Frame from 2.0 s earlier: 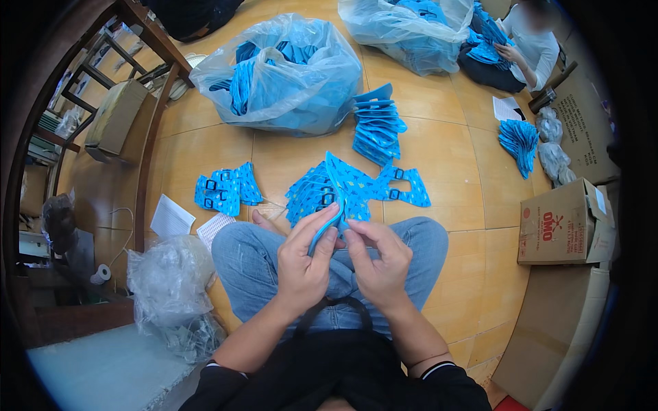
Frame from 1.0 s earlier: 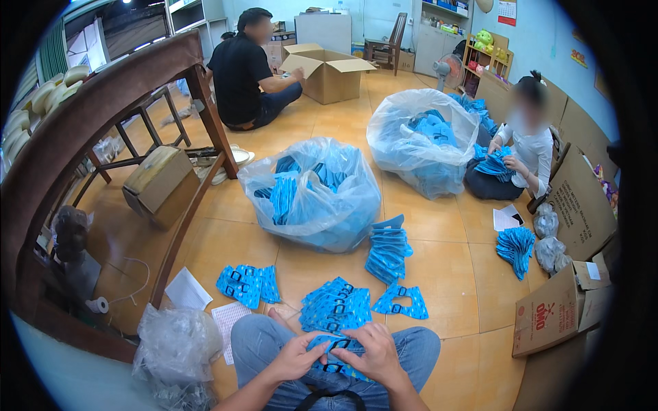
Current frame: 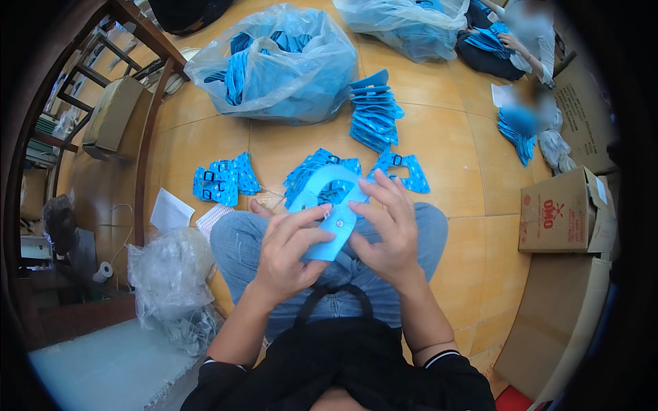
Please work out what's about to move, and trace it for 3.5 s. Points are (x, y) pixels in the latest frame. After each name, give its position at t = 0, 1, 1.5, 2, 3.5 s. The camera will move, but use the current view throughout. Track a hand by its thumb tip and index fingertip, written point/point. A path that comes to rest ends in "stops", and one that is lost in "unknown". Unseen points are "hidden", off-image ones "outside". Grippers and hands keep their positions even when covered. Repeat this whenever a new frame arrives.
blue patterned sandal upper with two buckles: (331, 211) (332, 235) (337, 222) (354, 190) (339, 176)
left hand: (330, 245)/(330, 234) (289, 209)/(308, 209) (303, 210)/(301, 199) (297, 213)/(293, 192) (299, 220)/(274, 172)
right hand: (348, 226)/(355, 202) (369, 213)/(383, 173) (378, 210)/(368, 191) (411, 186)/(407, 172) (394, 202)/(400, 174)

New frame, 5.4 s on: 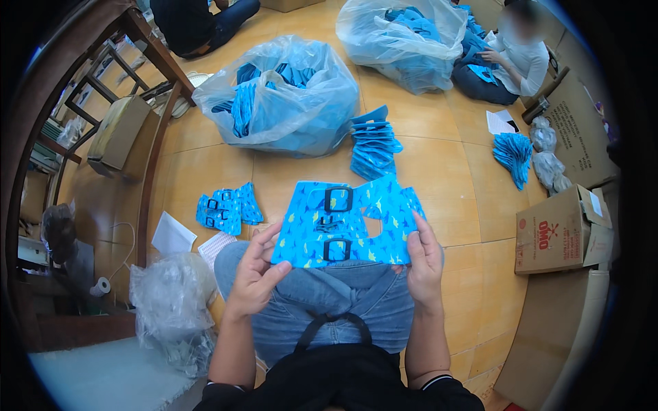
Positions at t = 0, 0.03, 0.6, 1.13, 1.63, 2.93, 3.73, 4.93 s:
blue patterned sandal upper with two buckles: (344, 225) (345, 227) (338, 279) (337, 257) (333, 250) (340, 261) (318, 204) (291, 186)
left hand: (288, 262)/(283, 221) (287, 262)/(281, 220) (308, 281)/(310, 261) (306, 263)/(302, 249) (307, 254)/(304, 241) (314, 277)/(314, 261) (300, 235)/(295, 226) (282, 231)/(276, 214)
right hand: (412, 233)/(405, 210) (411, 234)/(403, 210) (370, 259)/(365, 237) (366, 262)/(374, 254) (361, 265)/(373, 257) (370, 256)/(377, 243) (371, 247)/(391, 229) (319, 287)/(320, 280)

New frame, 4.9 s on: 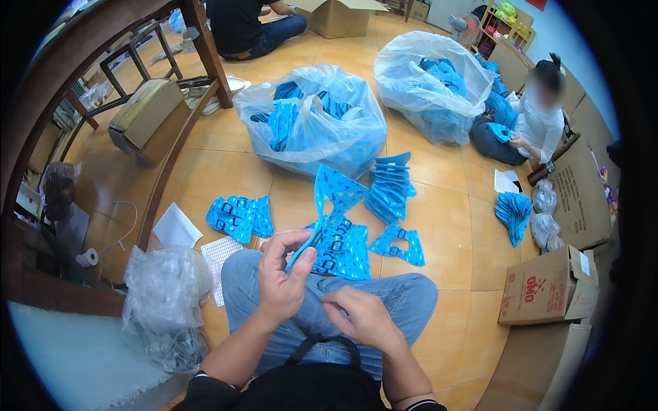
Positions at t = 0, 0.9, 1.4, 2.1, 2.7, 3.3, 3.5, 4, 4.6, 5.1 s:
blue patterned sandal upper with two buckles: (327, 213) (360, 261) (364, 248) (364, 248) (367, 249) (374, 254) (373, 254) (376, 251) stops
left hand: (311, 251)/(307, 234) (316, 268)/(315, 240) (328, 267)/(312, 223) (337, 284)/(315, 228) (339, 287)/(316, 231) (327, 288)/(311, 235) (321, 287)/(310, 235) (321, 285)/(310, 239) (313, 276)/(306, 241) (314, 273)/(311, 242)
right hand: (328, 308)/(330, 302) (408, 259)/(397, 260) (408, 254)/(397, 252) (393, 266)/(402, 243) (395, 266)/(408, 241) (404, 269)/(427, 238) (404, 270)/(426, 238) (406, 266)/(424, 238) (423, 266)/(441, 239) (427, 265)/(439, 242)

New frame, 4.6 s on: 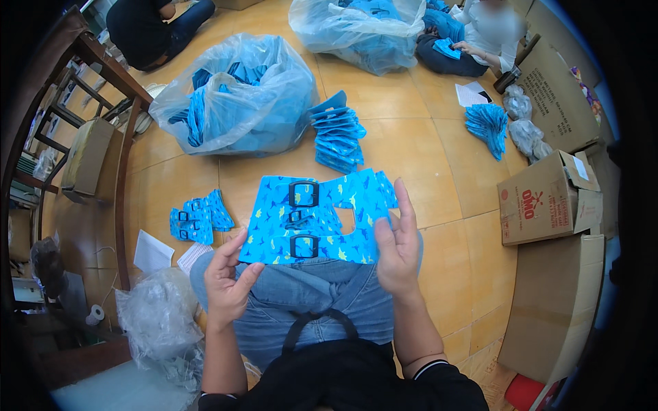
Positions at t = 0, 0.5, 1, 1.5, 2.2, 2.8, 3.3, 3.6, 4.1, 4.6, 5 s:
blue patterned sandal upper with two buckles: (314, 220) (316, 217) (319, 251) (323, 263) (409, 179) (368, 193) (372, 200) (371, 200) (378, 198) stops
left hand: (261, 267)/(243, 232) (262, 263)/(249, 230) (258, 263)/(251, 245) (257, 266)/(252, 261) (222, 245)/(213, 239) (225, 241)/(217, 238) (226, 240)/(220, 238) (229, 242)/(223, 239) (225, 247)/(225, 242) stops
right hand: (380, 221)/(397, 181) (388, 217)/(398, 184) (370, 237)/(380, 201) (359, 246)/(383, 239) (432, 192)/(432, 182) (383, 198)/(388, 174) (372, 198)/(377, 185) (370, 197)/(375, 174) (321, 203)/(320, 199) (336, 182)/(335, 181) (335, 190)/(337, 189)

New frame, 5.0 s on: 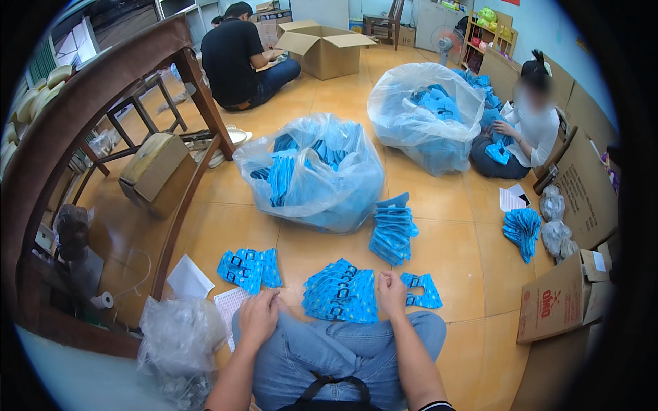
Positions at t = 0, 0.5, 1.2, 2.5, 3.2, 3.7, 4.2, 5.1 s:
blue patterned sandal upper with two buckles: (341, 303) (341, 303) (342, 303) (363, 334) (354, 341) (361, 328) (351, 326) (354, 336)
left hand: (275, 301)/(276, 295) (273, 301)/(274, 294) (274, 298)/(271, 291) (326, 344)/(329, 331) (339, 328)/(336, 316) (347, 332)/(348, 316) (341, 316)/(342, 304) (342, 326)/(343, 304)
right hand: (381, 277)/(382, 276) (394, 277)/(391, 283) (368, 300)/(372, 292) (402, 322)/(398, 308) (377, 324)/(378, 313) (390, 316)/(396, 306) (387, 318)/(393, 308) (391, 315)/(395, 298)

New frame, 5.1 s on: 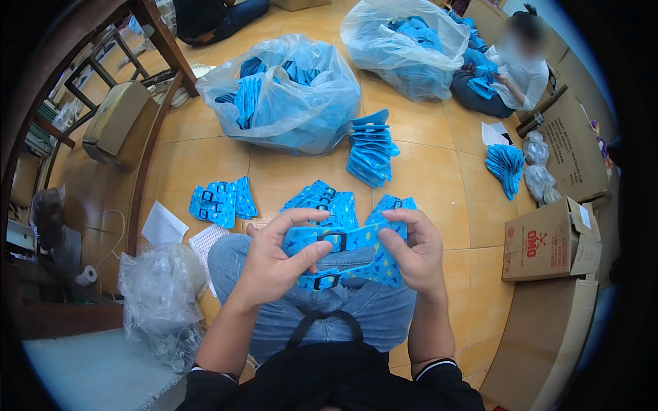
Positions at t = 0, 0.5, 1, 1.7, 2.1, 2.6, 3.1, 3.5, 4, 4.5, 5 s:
blue patterned sandal upper with two buckles: (342, 257) (349, 257) (338, 252) (344, 235) (340, 226) (338, 226) (339, 229) (338, 227) (338, 246) (345, 246) (346, 239)
left hand: (327, 247)/(326, 221) (322, 263)/(326, 230) (317, 248)/(314, 213) (296, 212)/(303, 208) (292, 204)/(300, 199) (288, 204)/(296, 201) (285, 201)/(294, 200) (266, 204)/(295, 209) (292, 224)/(300, 227) (299, 216)/(307, 231) (295, 211)/(313, 222)
right hand: (381, 234)/(384, 214) (382, 232)/(382, 213) (378, 234)/(380, 195) (390, 214)/(404, 182) (388, 206)/(400, 174) (396, 207)/(396, 183) (409, 201)/(379, 193) (411, 201)/(388, 194) (382, 224)/(371, 222) (399, 221)/(390, 235) (397, 211)/(390, 229)

